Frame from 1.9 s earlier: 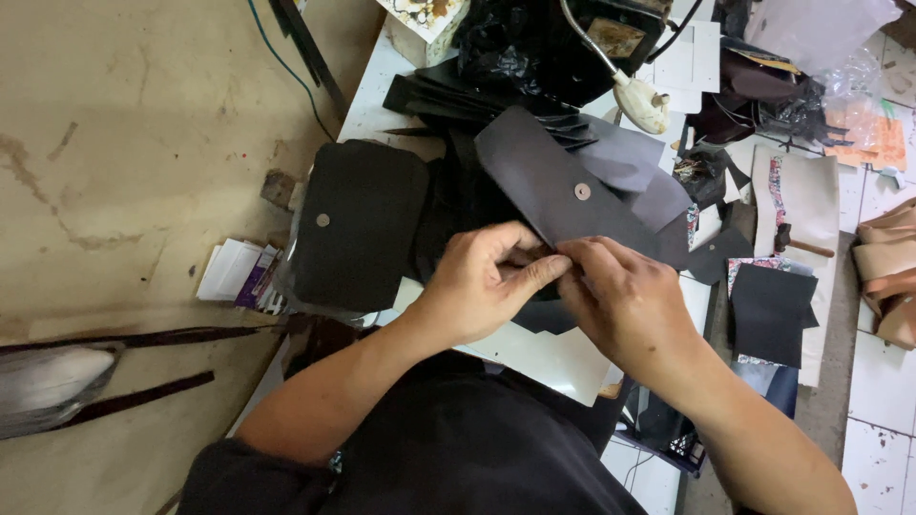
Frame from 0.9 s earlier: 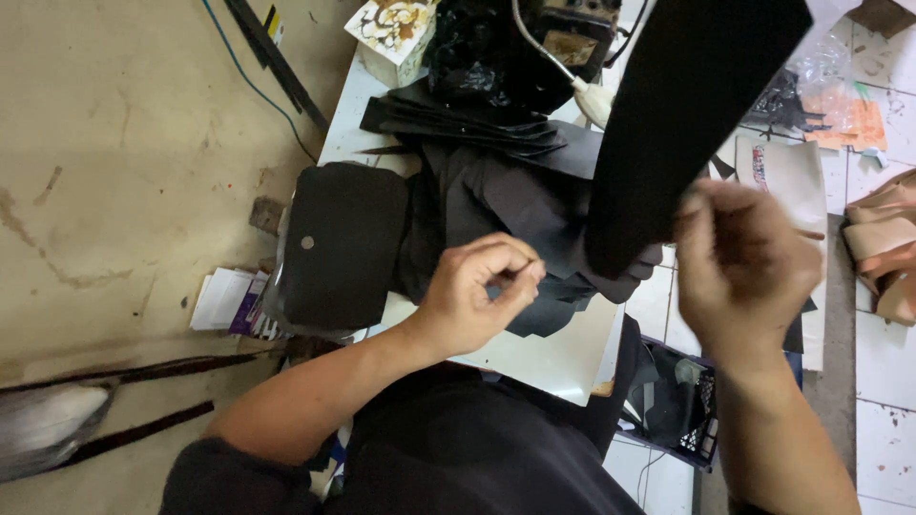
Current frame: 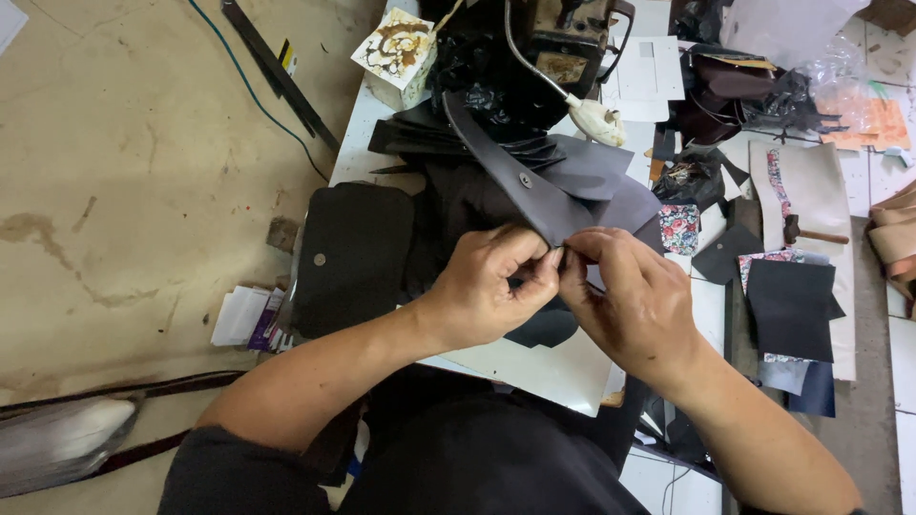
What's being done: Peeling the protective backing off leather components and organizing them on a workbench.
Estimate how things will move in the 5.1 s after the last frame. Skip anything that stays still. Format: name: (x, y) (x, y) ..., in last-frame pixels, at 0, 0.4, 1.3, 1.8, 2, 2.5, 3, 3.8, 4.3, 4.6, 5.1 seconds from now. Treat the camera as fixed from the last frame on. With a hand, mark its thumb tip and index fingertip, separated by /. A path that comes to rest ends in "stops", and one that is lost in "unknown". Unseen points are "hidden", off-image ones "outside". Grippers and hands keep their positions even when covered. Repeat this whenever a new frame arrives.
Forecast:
black leather panel with metal snap: (522, 186) (522, 191) (529, 201) (548, 217) (550, 208) (542, 207) (550, 187) (550, 137) (632, 154) (601, 215) (596, 175)
gray backing piece with green strip: hidden hidden hidden hidden hidden hidden hidden hidden (592, 193) (559, 204) (567, 219)
left hand: (556, 255)/(539, 275) (539, 254)/(527, 275) (549, 274)/(529, 289) (559, 271)/(545, 293) (564, 270)/(547, 292) (557, 266)/(537, 298) (557, 276)/(535, 293) (566, 225)/(544, 244) (518, 243)/(511, 259) (530, 230)/(529, 237) (598, 268)/(563, 223)
right hand: (571, 249)/(570, 245) (560, 255)/(555, 246) (562, 265)/(545, 243) (576, 283)/(557, 262) (569, 276)/(557, 257) (594, 255)/(586, 242) (566, 280)/(560, 251) (587, 222)/(574, 192) (691, 176)/(686, 154) (641, 210)/(616, 164) (595, 226)/(603, 212)

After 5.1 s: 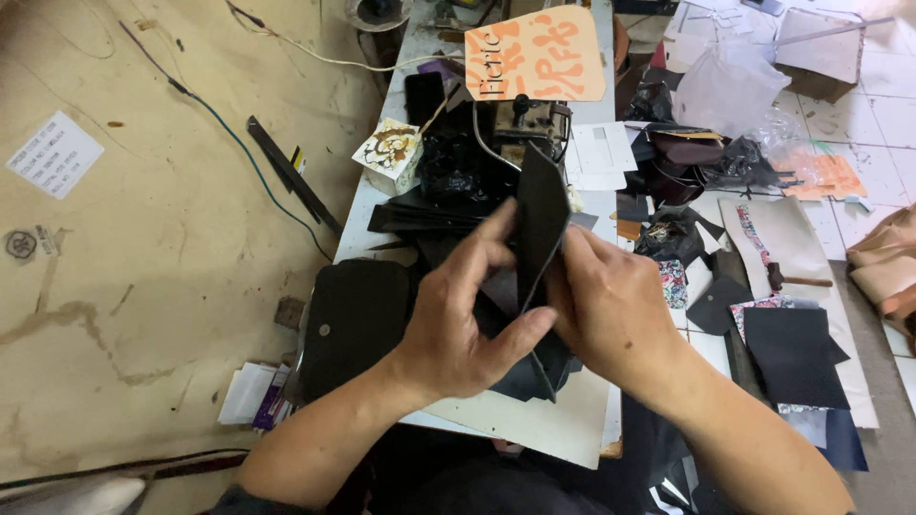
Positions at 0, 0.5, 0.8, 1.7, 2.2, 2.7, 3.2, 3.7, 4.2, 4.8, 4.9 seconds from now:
black leather panel with metal snap: (544, 236) (582, 301) (588, 285) (591, 281) (535, 258) (578, 303) (595, 311) (694, 253) (620, 268) (516, 298) (516, 322)
gray backing piece with green strip: (527, 272) (505, 294) (541, 291) (520, 295) (512, 333) (510, 330) (510, 325) (459, 289) (400, 296) (368, 296) (400, 282)
left hand: (548, 305)/(519, 273) (483, 249)/(480, 277) (532, 285)/(551, 248) (498, 269)/(507, 186) (500, 256)/(521, 193) (511, 261)/(516, 235) (504, 293)/(516, 276) (353, 283)/(346, 282) (301, 298)/(282, 284) (250, 301)/(224, 278) (296, 294)/(193, 259)
right hand: (555, 277)/(559, 266) (606, 263)/(587, 258) (590, 260)/(580, 213) (626, 253)/(600, 247) (562, 306)/(544, 286) (606, 277)/(607, 230) (611, 252)/(623, 274) (832, 208)/(803, 248) (748, 238)/(778, 185) (549, 288)/(594, 304) (530, 295)/(577, 310)

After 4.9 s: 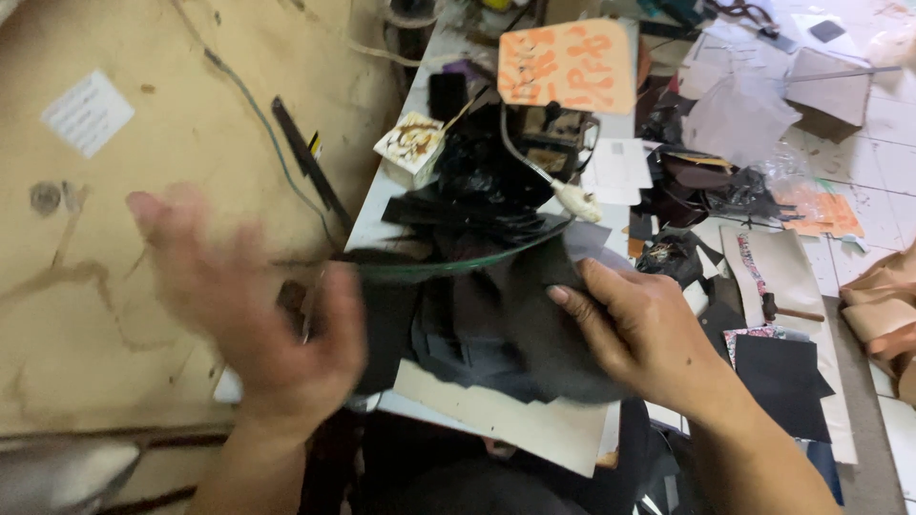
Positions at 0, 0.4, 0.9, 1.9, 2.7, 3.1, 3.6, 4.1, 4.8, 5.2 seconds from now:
black leather panel with metal snap: (544, 322) (495, 344) (599, 230) (354, 285) (365, 319) (353, 318) stops
gray backing piece with green strip: (429, 272) (420, 334) (179, 404) (303, 389) (752, 336) hidden hidden hidden hidden hidden
black leather panel with embossed logo: (570, 242) (570, 242) (570, 242) (570, 242) (570, 242) (570, 242) (570, 242) (567, 229) (590, 262) (531, 267)
left hand: (336, 272)/(249, 225) (392, 338)/(397, 333) (118, 404)/(125, 408) (267, 377)/(254, 383) (375, 301)/(345, 269) (362, 280)/(346, 252) (565, 320)/(567, 286) (557, 323)/(554, 287) (517, 260)/(520, 240) (478, 237)/(475, 221)
right hand: (559, 296)/(605, 315) (516, 340)/(513, 338) (649, 250)/(643, 214) (395, 414)/(382, 351) (752, 337)/(763, 324) (677, 307)/(678, 296) (627, 284)/(633, 239) (578, 257)/(560, 241) (675, 253)/(680, 244) (619, 265)/(611, 238)

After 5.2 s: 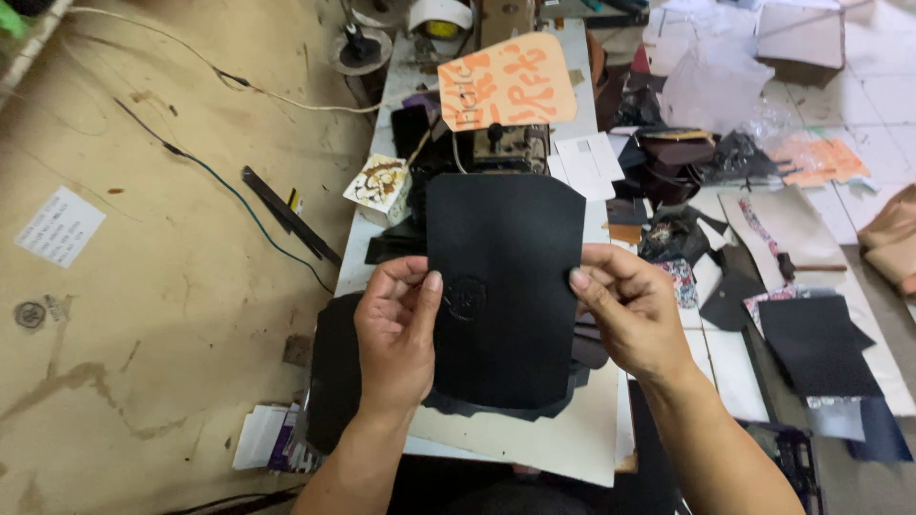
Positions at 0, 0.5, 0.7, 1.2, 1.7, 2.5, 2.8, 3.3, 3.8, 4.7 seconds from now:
black leather panel with embossed logo: (501, 290) (511, 343) (518, 273) (525, 297) (528, 286) (528, 276) (526, 281) (524, 282) (519, 289) (512, 287)
left hand: (433, 278)/(429, 263) (504, 301)/(523, 292) (343, 263)/(401, 228) (523, 355)/(518, 310) (536, 360)/(528, 330) (544, 357)/(534, 302) (539, 341)/(530, 316) (530, 340)/(529, 331) (521, 346)/(518, 348) (522, 343)/(522, 349)
right hand: (578, 277)/(566, 251) (578, 303)/(582, 268) (607, 294)/(606, 284) (552, 348)/(534, 322) (548, 337)/(540, 330) (548, 312)/(541, 304) (546, 322)/(542, 324) (543, 341)/(539, 338) (532, 345)/(529, 350) (532, 341)/(533, 345)

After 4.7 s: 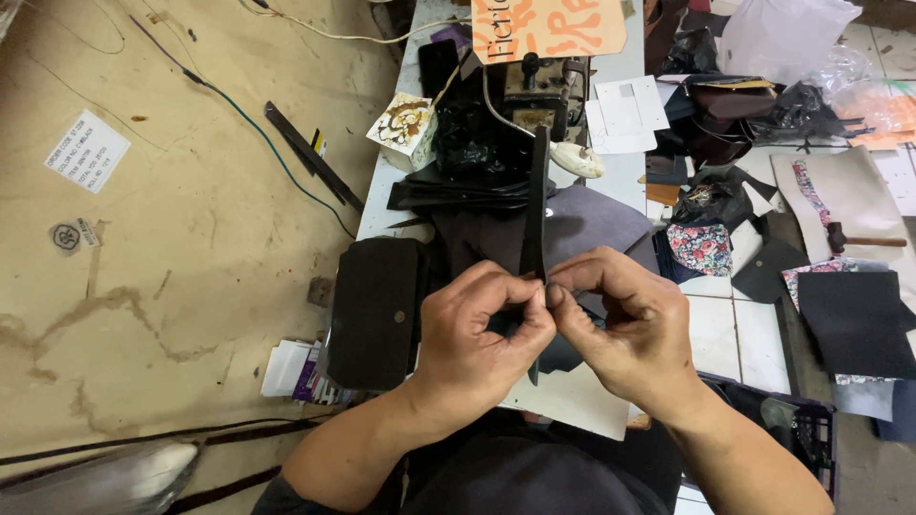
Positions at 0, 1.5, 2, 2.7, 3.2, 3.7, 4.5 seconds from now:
black leather panel with embossed logo: (534, 236) (535, 243) (510, 238) (504, 239) (520, 254) (531, 238) (549, 283)
gray backing piece with white strip: hidden hidden hidden hidden (540, 243) (563, 250) (587, 305)
left hand: (540, 291)/(539, 298) (544, 297)/(546, 299) (548, 285)/(535, 298) (548, 294)/(528, 316) (543, 290)/(521, 313) (529, 255)/(511, 204) (560, 258)/(566, 248)
right hand: (551, 291)/(551, 295) (560, 287)/(556, 289) (559, 288)/(556, 295) (552, 288)/(539, 259) (590, 270)/(557, 235) (581, 279)/(560, 245) (594, 254)/(580, 210)

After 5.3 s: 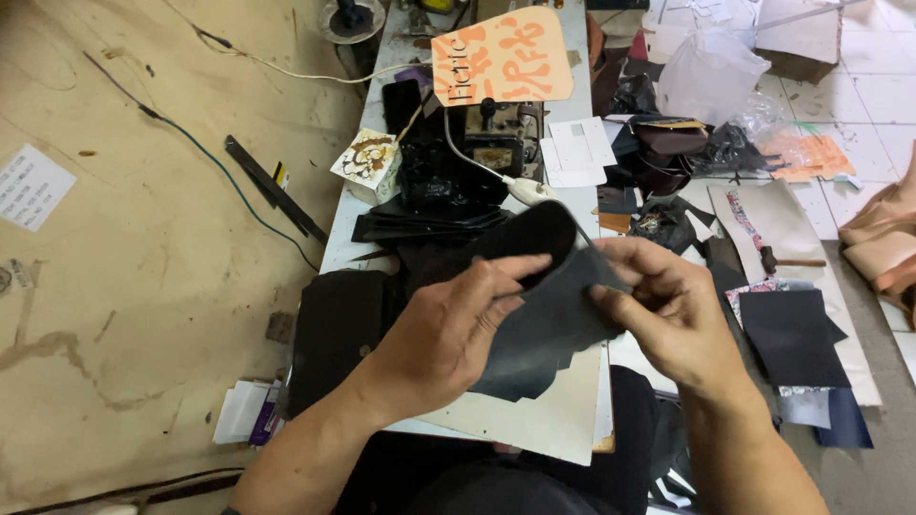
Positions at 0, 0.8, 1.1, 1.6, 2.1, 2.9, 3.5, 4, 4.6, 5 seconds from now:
black leather panel with embossed logo: (522, 286) (482, 325) (503, 311) (458, 291) (492, 300) (447, 343) (441, 309) (470, 306) (526, 354) (272, 298)
gray backing piece with white strip: (572, 308) (560, 327) (559, 341) (566, 325) (567, 314) (609, 285) (574, 302) (564, 310) (617, 381) (784, 335)
left hand: (509, 293)/(527, 282) (497, 269)/(506, 275) (526, 304)/(540, 278) (424, 262)/(408, 294) (545, 305)/(490, 236) (449, 302)/(427, 320) (439, 323)/(403, 339) (447, 293)/(437, 245) (505, 336)/(508, 338) (195, 285)/(192, 301)
right hand: (587, 288)/(582, 252) (595, 285)/(582, 290) (580, 293)/(561, 290) (631, 285)/(609, 279) (621, 316)/(611, 300) (691, 239)/(699, 223) (590, 272)/(594, 274) (581, 293)/(602, 301) (641, 348)/(630, 338) (813, 306)/(827, 262)

